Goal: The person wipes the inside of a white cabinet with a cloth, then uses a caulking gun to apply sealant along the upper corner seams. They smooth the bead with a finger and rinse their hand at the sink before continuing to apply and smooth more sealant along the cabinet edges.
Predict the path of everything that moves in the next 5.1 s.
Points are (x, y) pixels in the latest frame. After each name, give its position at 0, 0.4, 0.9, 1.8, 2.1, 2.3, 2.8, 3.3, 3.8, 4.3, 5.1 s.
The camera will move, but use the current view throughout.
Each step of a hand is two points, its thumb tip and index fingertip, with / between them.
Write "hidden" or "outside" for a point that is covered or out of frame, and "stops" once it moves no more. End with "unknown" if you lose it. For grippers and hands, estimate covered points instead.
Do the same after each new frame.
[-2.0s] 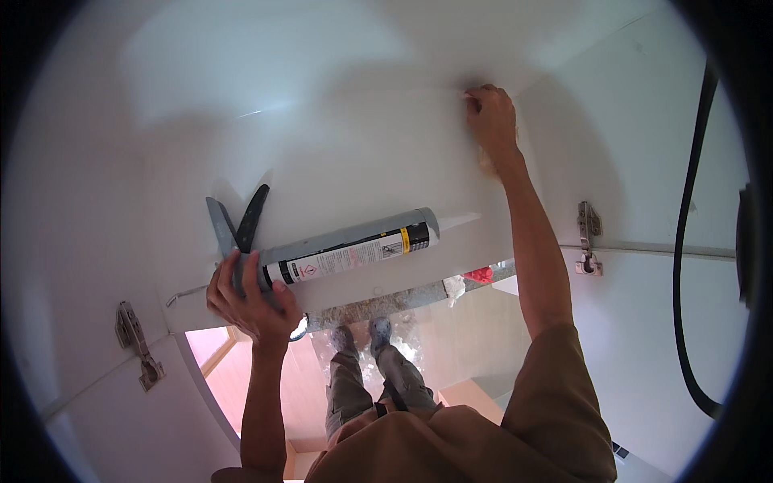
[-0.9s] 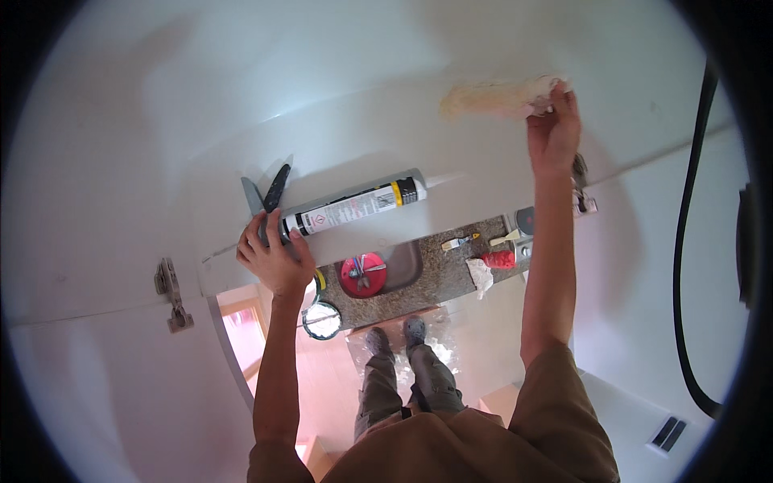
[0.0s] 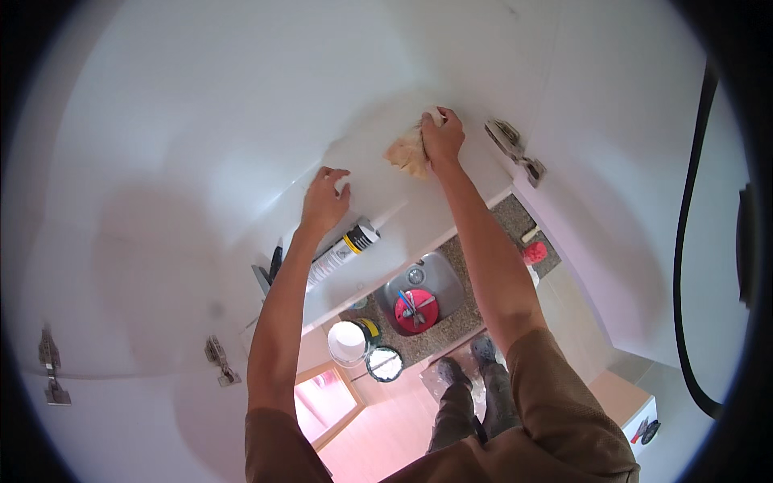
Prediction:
stained off-white cloth: (409, 151) (406, 127) (423, 130) (426, 135) (418, 141) (411, 145) (402, 142) (448, 174) (450, 202) (397, 210) (428, 284)
left hand: (349, 186)/(348, 168) (361, 180)/(360, 173) (365, 181)/(363, 173) (368, 176)/(367, 170) (369, 176)/(367, 170) (369, 176)/(368, 169) (368, 184)/(361, 183) (363, 179)/(357, 180) (428, 228)/(422, 193) (384, 257)/(368, 202) (416, 310)/(382, 292)
right hand: (425, 116)/(434, 109) (424, 93)/(427, 92) (429, 94)/(436, 90) (413, 102)/(419, 100) (403, 108)/(410, 105) (394, 114)/(400, 111) (371, 106)/(371, 112) (439, 115)/(429, 120) (445, 148)/(442, 141) (446, 197)/(445, 169) (457, 292)/(458, 252)

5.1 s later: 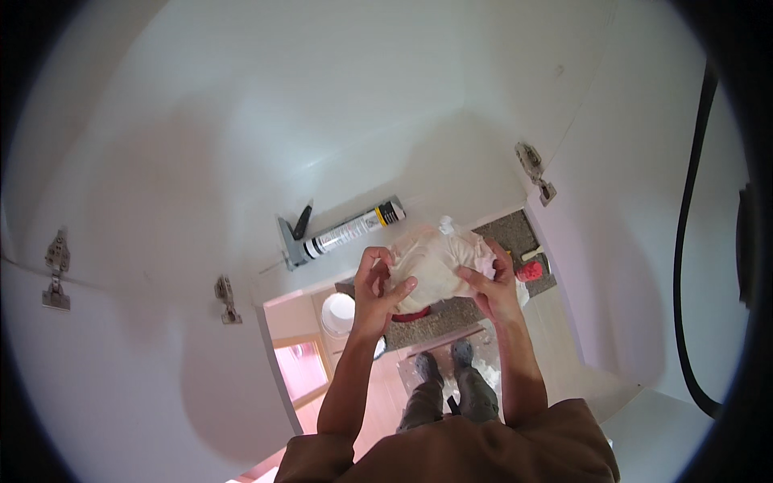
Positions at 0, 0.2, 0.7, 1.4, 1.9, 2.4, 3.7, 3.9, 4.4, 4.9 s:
stained off-white cloth: (435, 264) (455, 321) (445, 299) (437, 279) (439, 286) (446, 289) (439, 286) (437, 286) (428, 272) (431, 284)
left hand: (419, 285)/(394, 264) (443, 335)/(430, 311) (399, 253)/(394, 241) (410, 252)/(406, 246) (430, 264)/(427, 262) (432, 265)/(431, 265) (427, 264)/(430, 264) stops
right hand: (458, 275)/(464, 243) (470, 316)/(467, 290) (453, 292)/(451, 286) (435, 268)/(433, 266) (432, 268)/(434, 267) (438, 273)/(437, 269) (430, 267)/(434, 266) stops

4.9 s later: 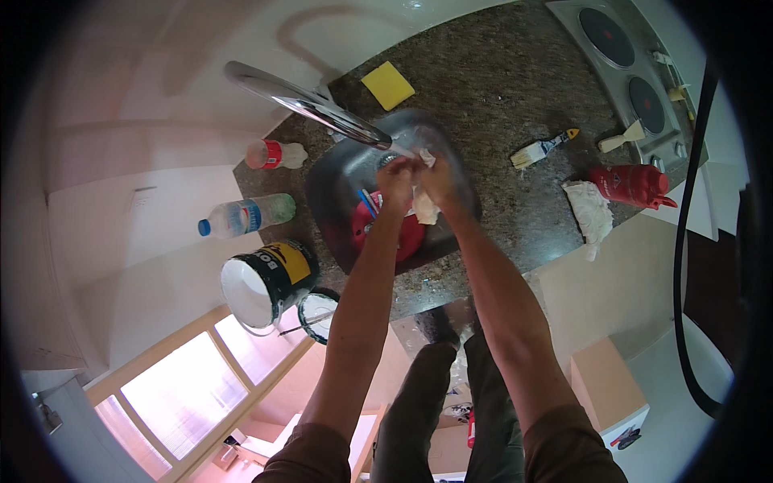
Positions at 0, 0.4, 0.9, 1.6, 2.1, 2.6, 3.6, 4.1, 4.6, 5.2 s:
stained off-white cloth: (424, 197) (423, 194) (423, 194) (419, 211) (423, 227) (574, 302) hidden hidden hidden hidden
left hand: (410, 165)/(412, 159) (394, 174)/(389, 165) (348, 136)/(335, 131) (400, 189)/(401, 192) (395, 297)/(382, 285) unknown
right hand: (415, 161)/(423, 155) (405, 164)/(406, 160) (405, 161)/(408, 156) (410, 153)/(408, 164) (407, 163)/(411, 176) (573, 216)/(570, 152) unknown

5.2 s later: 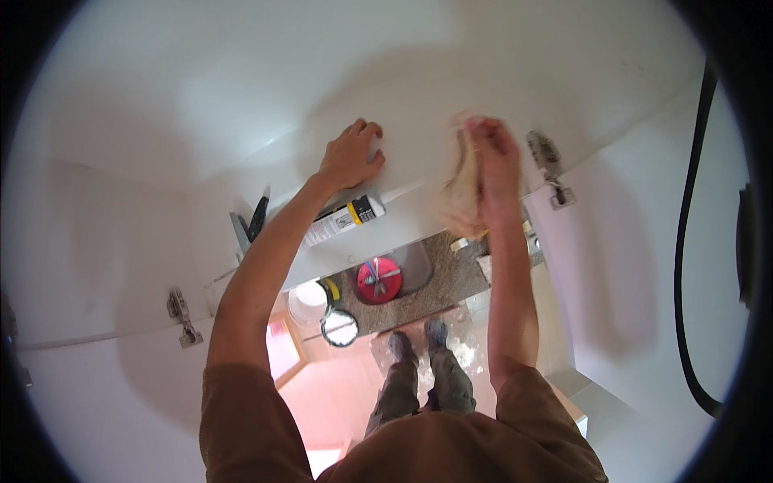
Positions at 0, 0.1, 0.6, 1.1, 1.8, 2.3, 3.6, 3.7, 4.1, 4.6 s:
stained off-white cloth: (463, 184) (446, 184) (293, 270) (302, 264) (305, 261) (304, 258) (292, 270) (300, 264) (300, 255) (296, 250)
left hand: (382, 154)/(382, 135) (397, 154)/(395, 132) (294, 290)/(276, 263) (296, 285)/(280, 256) (301, 283)/(285, 254) (300, 280)/(284, 252) (292, 283)/(267, 267) (297, 280)/(273, 263) (302, 276)/(280, 254) (300, 274)/(280, 251)
right hand: (477, 123)/(472, 125) (454, 127)/(447, 131) (452, 103)/(473, 79) (440, 89)/(466, 74) (404, 98)/(421, 100) (345, 115)/(387, 107) (255, 182)/(257, 166) (290, 170)/(283, 154) (278, 166)/(263, 150) (223, 180)/(201, 192)

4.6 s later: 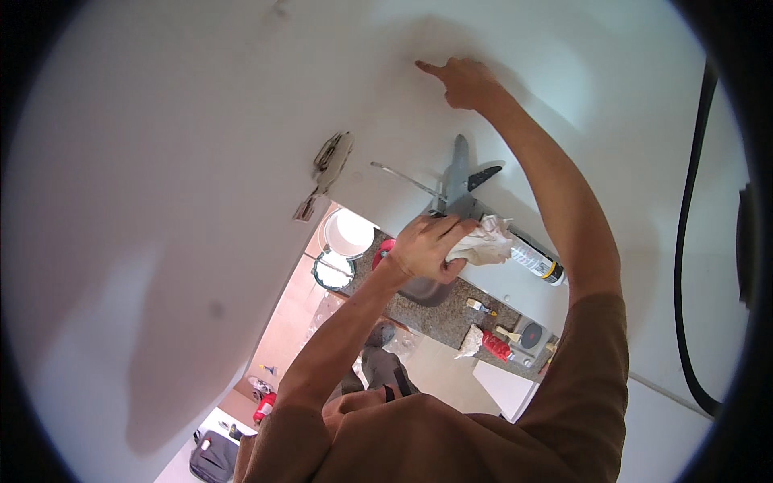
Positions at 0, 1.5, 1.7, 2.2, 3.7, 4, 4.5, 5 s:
stained off-white cloth: (482, 243) (473, 236) (471, 235) (465, 223) (473, 234) (477, 234) (478, 229) (459, 226)
left hand: (455, 256)/(469, 225) (452, 252)/(467, 218) (447, 248)/(461, 214) (447, 234)/(459, 202) (454, 235)/(468, 201) (454, 231)/(467, 196) (456, 240)/(469, 205) (440, 236)/(449, 201)
right hand: (453, 89)/(417, 65) (582, 189)/(552, 156) (606, 225)/(586, 194) (563, 330)/(541, 309) (457, 259)/(457, 256) (454, 259)/(454, 260) (458, 263)/(461, 261) (452, 261)/(453, 260)

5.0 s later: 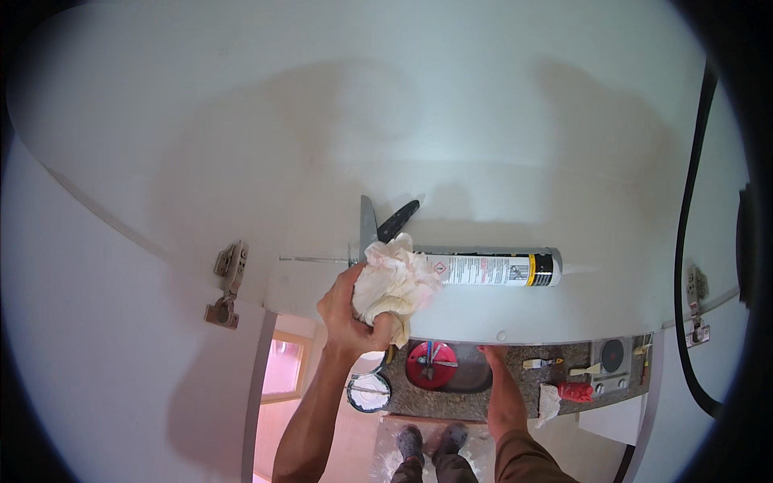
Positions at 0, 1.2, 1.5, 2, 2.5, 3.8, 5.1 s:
stained off-white cloth: (395, 285) (375, 281) (368, 281) (370, 278) (367, 283) (511, 158) (514, 186)
left hand: (381, 305)/(367, 264) (360, 305)/(351, 262) (353, 307)/(342, 260) (357, 303)/(348, 258) (365, 309)/(342, 258) (449, 304)/(458, 262) (462, 318)/(472, 275)
right hand: (485, 334)/(487, 333) (480, 325)/(486, 321) (479, 326)/(487, 321) (497, 337)/(506, 332) (535, 365)/(542, 355) (521, 146)/(535, 144) (496, 204)/(478, 175)

